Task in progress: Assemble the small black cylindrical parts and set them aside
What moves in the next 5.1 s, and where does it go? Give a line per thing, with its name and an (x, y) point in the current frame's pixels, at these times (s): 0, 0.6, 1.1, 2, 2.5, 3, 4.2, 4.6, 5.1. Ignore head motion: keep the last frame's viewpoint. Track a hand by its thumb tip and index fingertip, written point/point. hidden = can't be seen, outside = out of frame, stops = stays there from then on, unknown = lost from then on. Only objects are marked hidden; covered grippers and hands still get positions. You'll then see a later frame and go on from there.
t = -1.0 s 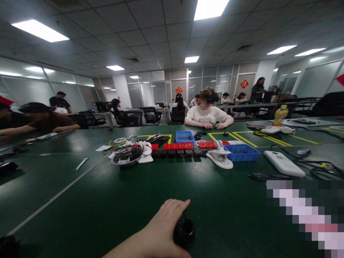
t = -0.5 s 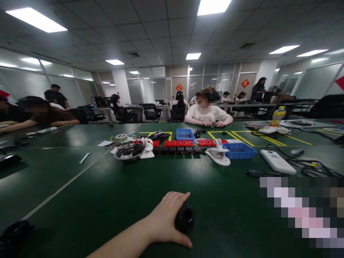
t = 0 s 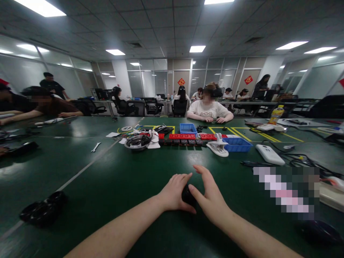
black threaded cylindrical body: (188, 196) (188, 194) (185, 200) (188, 201) (187, 203) (191, 201) (186, 208) (191, 202) (189, 205)
black ring nut: (189, 192) (192, 191) (190, 194) (193, 199) (192, 200) (195, 197) (191, 204) (196, 198) (195, 202)
left hand: (195, 213)/(192, 174) (194, 205)/(188, 188) (191, 211)/(194, 197) (193, 212)/(192, 194) (194, 218)/(195, 191) (200, 222)/(194, 190) (193, 223)/(199, 195) (202, 224)/(194, 190) (197, 219)/(194, 199)
right hand: (192, 184)/(193, 165) (188, 191)/(188, 186) (194, 199)/(188, 203) (192, 198)/(188, 191) (193, 204)/(186, 198) (192, 198)/(191, 182) (195, 214)/(184, 209) (190, 200)/(192, 189) (193, 202)/(189, 197)

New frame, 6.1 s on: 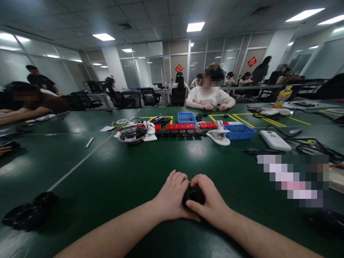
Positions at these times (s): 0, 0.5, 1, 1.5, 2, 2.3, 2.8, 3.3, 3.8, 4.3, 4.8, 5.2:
black threaded cylindrical body: (190, 199) (185, 199) (185, 204) (188, 200) (184, 203) (183, 203) (189, 200) (187, 197) (183, 201) (189, 200) (188, 199) (184, 201)
black ring nut: (195, 196) (191, 199) (192, 206) (193, 198) (190, 204) (190, 205) (193, 198) (193, 196) (189, 200) (194, 197) (193, 197) (190, 201)
left hand: (198, 221)/(191, 189) (189, 214)/(194, 196) (192, 220)/(199, 187) (197, 217)/(193, 194) (189, 217)/(198, 199) (191, 220)/(197, 192) (196, 220)/(192, 192) (192, 210)/(193, 191) (189, 215)/(194, 198) (197, 220)/(192, 190) (195, 214)/(192, 191) (190, 216)/(192, 200)
right hand: (186, 200)/(192, 190) (194, 203)/(184, 200) (195, 214)/(183, 209) (185, 203)/(189, 194) (195, 209)/(184, 210) (195, 220)/(186, 225) (185, 205)/(188, 191) (190, 197)/(188, 190) (198, 210)/(186, 209) (189, 200)/(188, 185) (186, 200)/(188, 192) (196, 208)/(188, 213)

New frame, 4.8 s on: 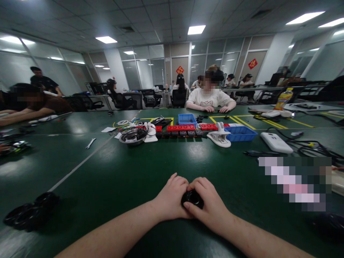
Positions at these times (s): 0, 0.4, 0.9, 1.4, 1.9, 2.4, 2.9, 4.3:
left hand: (195, 216)/(192, 193) (190, 218)/(193, 202) (195, 220)/(198, 188) (199, 223)/(193, 195) (190, 219)/(193, 204) (196, 227)/(201, 187) (201, 227)/(195, 189) (192, 219)/(196, 196)
right hand: (186, 202)/(189, 194) (196, 210)/(188, 216) (192, 207)/(184, 193) (187, 203)/(188, 195) (193, 209)/(186, 215) (191, 208)/(182, 193) (188, 201)/(189, 191) (194, 211)/(184, 203)

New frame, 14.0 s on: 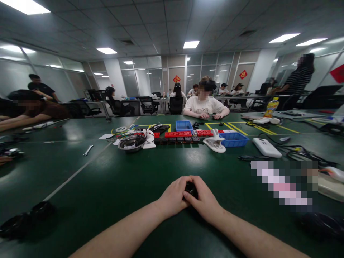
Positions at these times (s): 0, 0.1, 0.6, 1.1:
left hand: (190, 199)/(193, 181) (190, 199)/(192, 178) (189, 197)/(186, 186) (189, 198)/(185, 189)

